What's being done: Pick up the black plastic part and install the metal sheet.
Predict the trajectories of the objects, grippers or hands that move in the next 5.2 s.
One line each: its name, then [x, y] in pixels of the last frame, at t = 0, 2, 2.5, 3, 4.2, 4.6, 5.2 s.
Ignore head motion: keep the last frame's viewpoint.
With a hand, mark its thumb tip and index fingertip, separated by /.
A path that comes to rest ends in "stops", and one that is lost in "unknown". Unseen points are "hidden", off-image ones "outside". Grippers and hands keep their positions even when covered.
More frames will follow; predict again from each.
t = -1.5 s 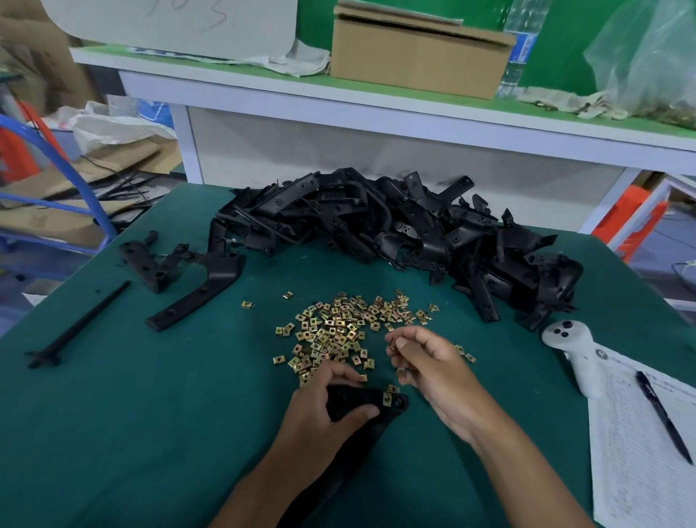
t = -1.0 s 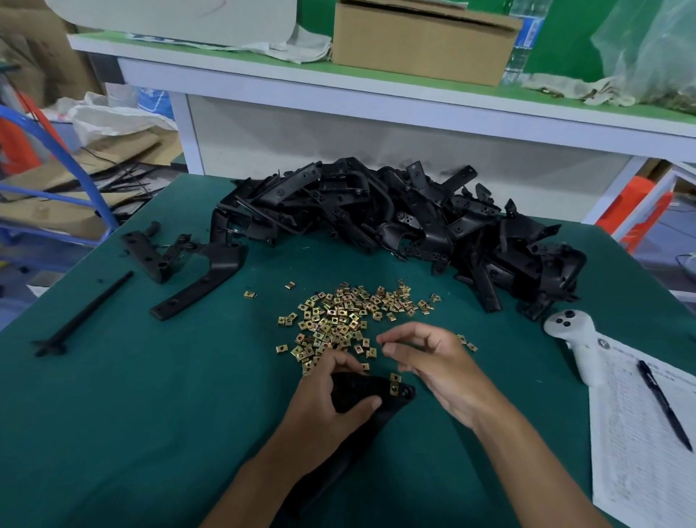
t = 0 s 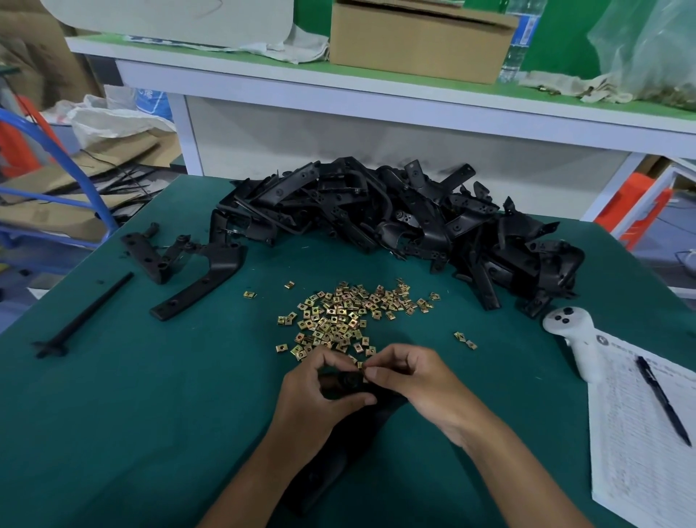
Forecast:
black plastic bracket: [357, 422] outside hidden hidden hidden hidden hidden
black plastic bracket: hidden hidden hidden hidden [377, 369] [384, 386] [385, 394]
brass metal clip: [364, 373] outside hidden hidden hidden hidden hidden
left hand: [377, 397]/[350, 369] outside outside unknown
right hand: [363, 369]/[361, 367] outside unknown

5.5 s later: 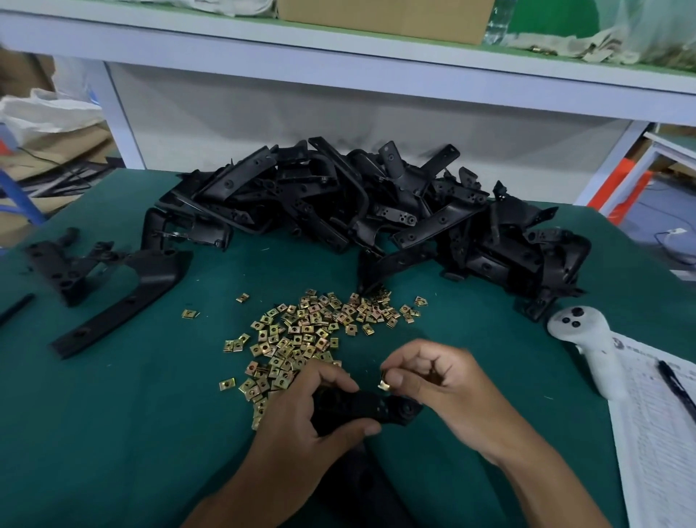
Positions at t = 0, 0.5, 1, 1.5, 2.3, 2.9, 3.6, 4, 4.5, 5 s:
black plastic bracket: [357, 457] [354, 457] [354, 458] [355, 447] [359, 463] [381, 474] [372, 465] [371, 457] [367, 456] [368, 434]
brass metal clip: [384, 384] [383, 386] [384, 400] [376, 390] [388, 411] [427, 444] [417, 426] [414, 417] [409, 415] [390, 375]
brass metal clip: hidden hidden hidden hidden [408, 359] [389, 370] [381, 389] [378, 384] [370, 394] [349, 372]
left hand: [377, 429]/[356, 388] [376, 420]/[353, 385] [376, 424]/[356, 389] [370, 410]/[350, 377] [381, 431]/[361, 386] [390, 444]/[381, 402] [375, 422]/[371, 384] [373, 412]/[365, 380] [368, 408]/[359, 378] [343, 393]/[331, 371]
right hand: [387, 373]/[381, 369] [384, 373]/[379, 375] [383, 380]/[381, 393] [383, 372]/[376, 387] [409, 350]/[404, 347] [389, 371]/[387, 361] [385, 384]/[381, 379] [390, 365]/[372, 374] [385, 371]/[369, 383] [430, 385]/[426, 365]

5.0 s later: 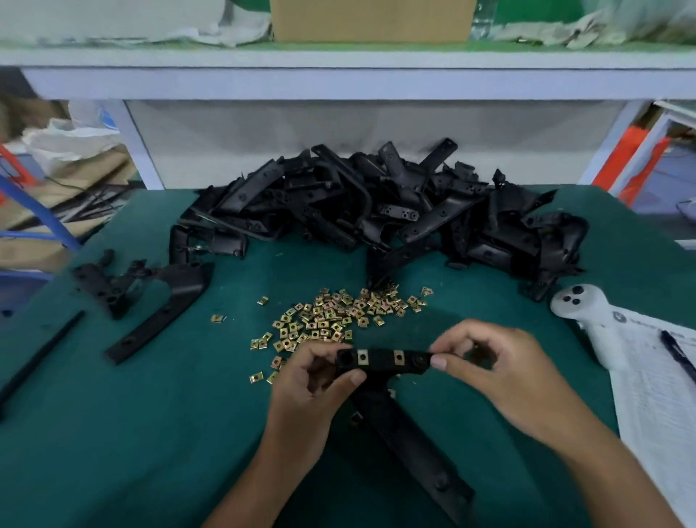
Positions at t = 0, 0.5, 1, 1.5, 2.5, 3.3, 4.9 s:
black plastic bracket: [383, 409] [621, 496] hidden outside hidden hidden hidden
black plastic bracket: [397, 258] [397, 258] [397, 258] [397, 258] [397, 258] [392, 257] [348, 467]
brass metal clip: [399, 357] [685, 431] hidden hidden hidden hidden hidden
brass metal clip: [363, 357] [603, 401] hidden hidden hidden hidden hidden
left hand: [359, 376]/[348, 357] [581, 424]/[574, 382] unknown
right hand: [434, 364]/[430, 347] outside unknown

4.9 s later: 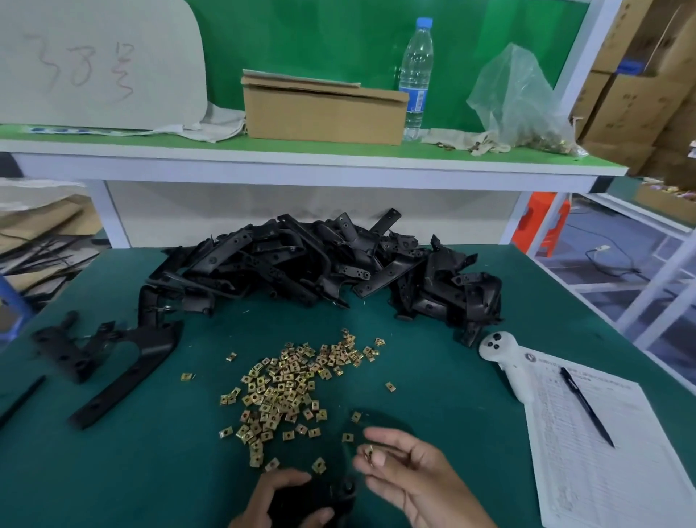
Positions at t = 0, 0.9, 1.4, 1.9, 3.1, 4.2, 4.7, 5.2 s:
black plastic bracket: [310, 509] outside outside outside outside [328, 518] stops
brass metal clip: [368, 454] [354, 454] [338, 467] [333, 473] [345, 467] [349, 463] [351, 463] [364, 471]
brass metal clip: hidden hidden hidden hidden hidden hidden [393, 420] [361, 425]
left hand: [336, 486]/[318, 459] [332, 516]/[316, 485] [336, 518]/[321, 486] [332, 522]/[310, 493] [332, 495]/[313, 468] [328, 481]/[317, 457] [329, 481]/[315, 455] [333, 480]/[330, 455]
right hand: [367, 467]/[361, 441] [355, 462]/[344, 450] [336, 470]/[332, 465] [329, 468]/[330, 465] [341, 458]/[341, 461] [400, 460]/[375, 418] [389, 407]/[380, 417] [361, 427]/[357, 419]

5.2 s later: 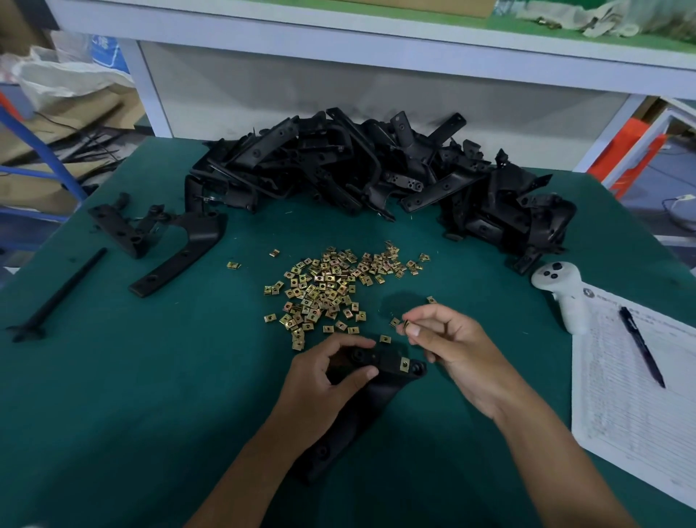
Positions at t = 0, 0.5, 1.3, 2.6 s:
black plastic bracket: [367, 401] [367, 401] [366, 405] [448, 404]
brass metal clip: [405, 365] [405, 368] [409, 374] [479, 363]
brass metal clip: [406, 326] [374, 344] [380, 352] [441, 353]
left hand: [373, 369]/[373, 346] [374, 370]/[359, 343] [377, 373]/[362, 346] [437, 367]/[430, 337]
right hand: [406, 327]/[402, 320] [375, 338]/[371, 336] [380, 348]/[379, 347] [489, 383]/[483, 360]

